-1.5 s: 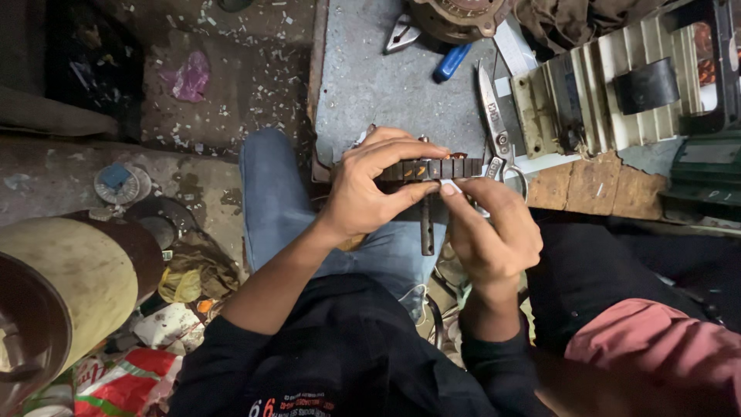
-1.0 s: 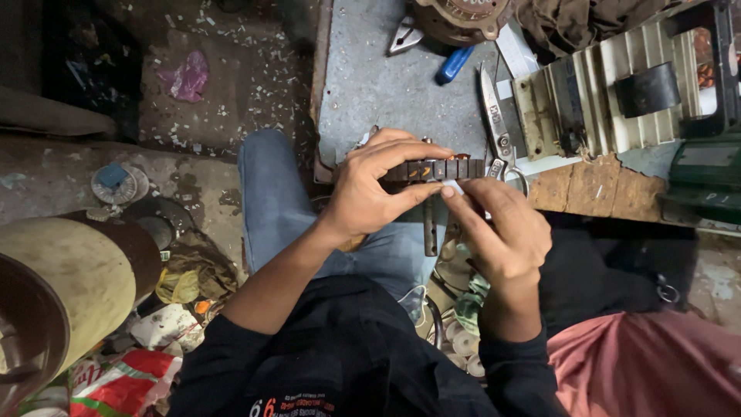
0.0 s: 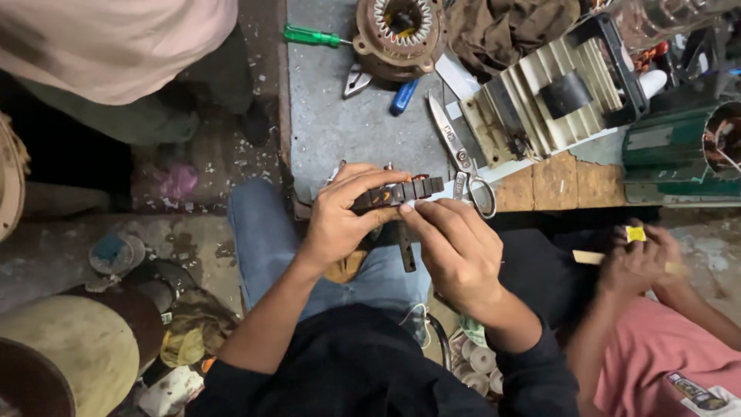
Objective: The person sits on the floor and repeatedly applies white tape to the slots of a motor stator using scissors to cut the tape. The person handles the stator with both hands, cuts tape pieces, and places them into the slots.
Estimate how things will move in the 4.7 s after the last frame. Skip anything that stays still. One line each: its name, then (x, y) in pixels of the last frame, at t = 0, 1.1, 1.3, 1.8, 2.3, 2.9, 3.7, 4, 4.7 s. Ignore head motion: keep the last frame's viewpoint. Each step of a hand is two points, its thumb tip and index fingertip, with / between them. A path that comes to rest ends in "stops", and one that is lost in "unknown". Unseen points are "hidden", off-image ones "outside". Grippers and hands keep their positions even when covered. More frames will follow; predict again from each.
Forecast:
round stator with copper windings: (397, 193) (401, 194) (402, 203) (403, 222) (402, 186) (404, 179) (400, 167) (404, 153) (382, 123)
left hand: (400, 213)/(399, 175) (405, 223)/(400, 182) (413, 230)/(395, 178) (415, 240)/(404, 193) (411, 213)/(399, 168) (406, 202)/(394, 162) (402, 189)/(402, 154) (398, 179)/(397, 150) (365, 139)/(357, 134)
right hand: (423, 223)/(407, 202) (416, 205)/(447, 179) (408, 210)/(423, 179) (407, 221)/(425, 205) (410, 194)/(426, 197) (418, 189)/(415, 187) (419, 178)/(422, 180) (424, 168)/(419, 169) (479, 209)/(485, 183)

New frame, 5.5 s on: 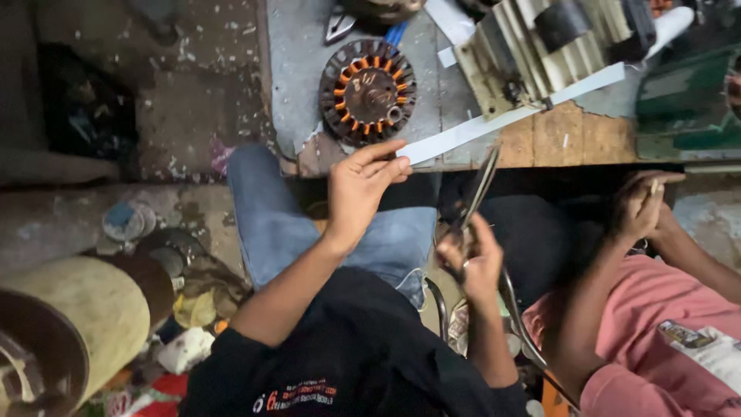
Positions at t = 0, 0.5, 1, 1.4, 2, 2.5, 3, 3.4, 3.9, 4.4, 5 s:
round stator with copper windings: (368, 94) (368, 94) (368, 94) (368, 94) (368, 94) (368, 94) (368, 94) (368, 94) (368, 94) (368, 94) (379, 72)
large steel scissors: (472, 208) (407, 227) (400, 212) (404, 214) (401, 216) (401, 218) (412, 209) (456, 74) (437, 84) stops
long white tape strip: (509, 116) (485, 121) (481, 122) (522, 108) stops
small white tape piece: hidden hidden hidden (380, 161) (379, 160) (380, 164) (383, 166) (386, 177) (389, 190) (435, 212) (444, 195)
left hand: (401, 162)/(401, 143) (390, 168)/(383, 137) (384, 164)/(381, 140) (382, 161)/(377, 130) (382, 165)/(376, 131) (383, 169)/(376, 134) (385, 171)/(378, 135) (391, 189)/(395, 178) (382, 197)/(381, 171) (368, 184)/(367, 162) (378, 46)/(357, 7)
right hand: (437, 245)/(457, 207) (393, 257)/(400, 200) (379, 244)/(392, 192) (387, 252)/(400, 192) (376, 243)/(399, 189) (374, 249)/(396, 193) (388, 237)/(406, 187) (437, 121)/(485, 64) (398, 193)/(398, 184) (435, 219)/(440, 214) (447, 206)/(450, 200)

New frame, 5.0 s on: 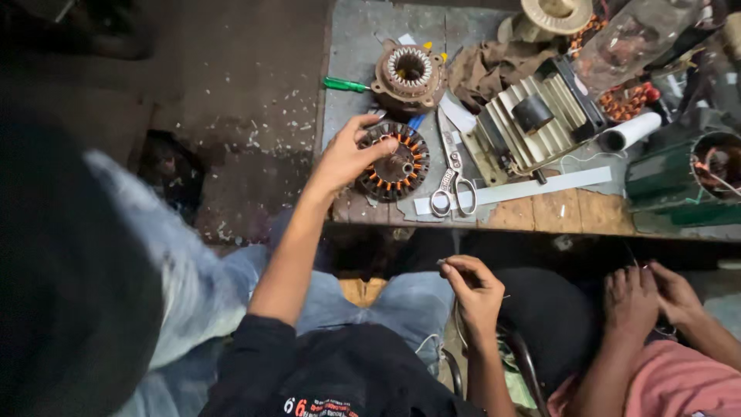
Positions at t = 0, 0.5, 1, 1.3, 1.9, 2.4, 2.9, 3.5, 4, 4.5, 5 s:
round stator with copper windings: (391, 162) (378, 196) (379, 210) (379, 211) (377, 211) (375, 209) (379, 211) (385, 212) (385, 213) (383, 231) (383, 233)
small white tape piece: (442, 262) (438, 244) (400, 228) (398, 227) (396, 221) (400, 222) (398, 221) (398, 218) (397, 220) hidden hidden
left hand: (390, 144)/(377, 120) (379, 213)/(372, 174) (386, 231)/(380, 196) (386, 234)/(382, 197) (387, 228)/(390, 197) (388, 221)/(388, 197) (390, 224)/(390, 193) (392, 229)/(393, 195) (393, 233)/(394, 199) (397, 252)/(383, 205) (396, 252)/(385, 213)
right hand: (445, 272)/(448, 266) (442, 248)/(452, 239) (395, 236)/(398, 232) (397, 231)/(399, 229) (405, 225)/(399, 217) (398, 227)/(396, 219) (404, 223)/(391, 215) (409, 227)/(394, 212) (411, 229)/(399, 217) (392, 240)/(409, 217) (392, 245)/(408, 224)

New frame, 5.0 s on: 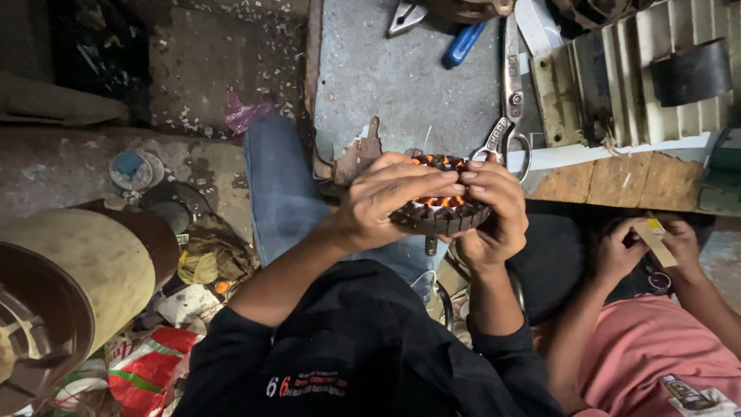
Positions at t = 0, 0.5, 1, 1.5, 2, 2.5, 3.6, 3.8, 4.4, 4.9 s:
round stator with copper windings: (440, 203) (442, 202) (445, 165) (441, 158) (439, 195) (438, 172) (430, 129) (422, 106) (424, 80) (424, 80)
large steel scissors: (514, 102) (514, 102) (514, 102) (514, 102) (514, 102) (514, 102) (514, 102) (514, 102) (514, 102) (550, 148)
left hand: (451, 226)/(448, 178) (452, 225)/(451, 180) (458, 200)/(457, 148) (456, 195)/(458, 146) (447, 228)/(448, 194) (447, 209)/(433, 137) (439, 158)/(443, 120) (434, 120)/(427, 72) (460, 226)/(470, 207) (460, 207)/(479, 192)
right hand: (450, 220)/(472, 188) (451, 217)/(475, 189) (454, 178)/(473, 187) (466, 169)/(475, 176) (453, 217)/(477, 184) (459, 196)/(491, 158) (467, 144)/(464, 147) (485, 141)/(482, 123) (521, 177)/(548, 147) (532, 184)/(552, 143)

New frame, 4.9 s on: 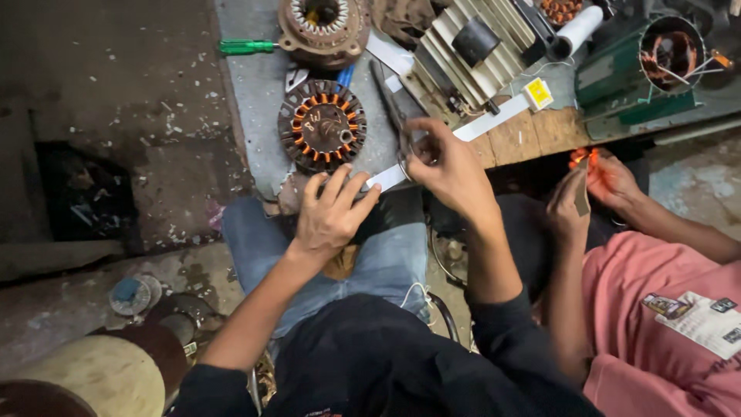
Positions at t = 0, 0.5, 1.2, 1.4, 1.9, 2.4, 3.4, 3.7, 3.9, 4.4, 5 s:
large steel scissors: (402, 130) (436, 219) (374, 238) (373, 235) (367, 232) (364, 239) (366, 245) (368, 247) (368, 247) (368, 251) (390, 182)
long white tape strip: (463, 134) (438, 141) (425, 149) (421, 148) (416, 145) (429, 147) stops
small white tape piece: hidden hidden hidden hidden hidden (340, 186) (344, 192) (348, 198) (346, 198) (345, 202) (358, 210)
left hand: (368, 203)/(375, 184) (373, 190)/(361, 174) (351, 187)/(346, 167) (347, 187)/(343, 167) (345, 185)/(345, 169) (344, 187)/(334, 162) (347, 195)/(337, 168) (351, 203)/(341, 174) (349, 203)/(340, 174) (348, 205)/(340, 175) (360, 211)/(365, 199)
right hand: (410, 163)/(410, 129) (417, 251)/(435, 213) (375, 273)/(376, 219) (372, 270)/(376, 214) (370, 263)/(375, 212) (366, 270)/(376, 214) (365, 273)/(374, 217) (367, 271)/(375, 220) (367, 269)/(374, 220) (369, 272)/(379, 224) (398, 220)/(421, 172)

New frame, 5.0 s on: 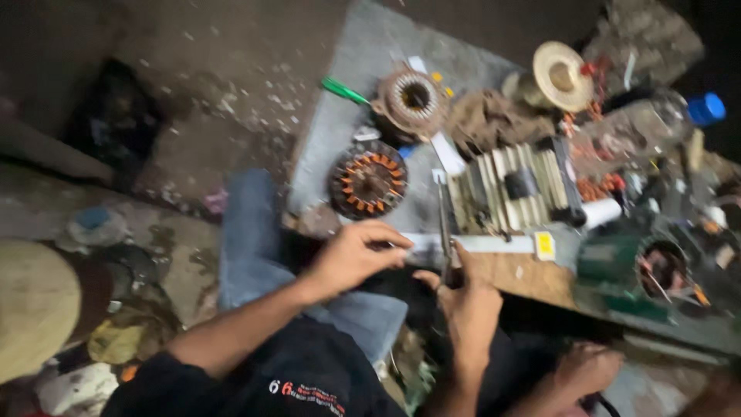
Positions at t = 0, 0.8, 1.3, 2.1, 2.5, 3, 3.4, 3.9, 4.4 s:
round stator with copper windings: (369, 181) (369, 181) (369, 181) (403, 202) (396, 214) stops
large steel scissors: (447, 243) (458, 200) stops
small white tape piece: (397, 249) (403, 265) (423, 267) (425, 257) (410, 232) (404, 230) (404, 228) (409, 241) (402, 234)
left hand: (400, 252)/(408, 244) (395, 265)/(404, 245) (386, 149)/(372, 112) (395, 221)/(407, 179) (388, 233)/(404, 200) (388, 232)/(401, 203) (393, 225)/(401, 201) (385, 227)/(398, 203) (387, 229)/(399, 203)
right hand: (420, 277)/(459, 248) (402, 279)/(411, 263) (425, 274)/(434, 264) (429, 258)/(440, 253) (414, 236)/(421, 229) (408, 235)/(410, 228) (408, 233)/(411, 227) (416, 246)/(427, 243) (404, 239)/(405, 234)

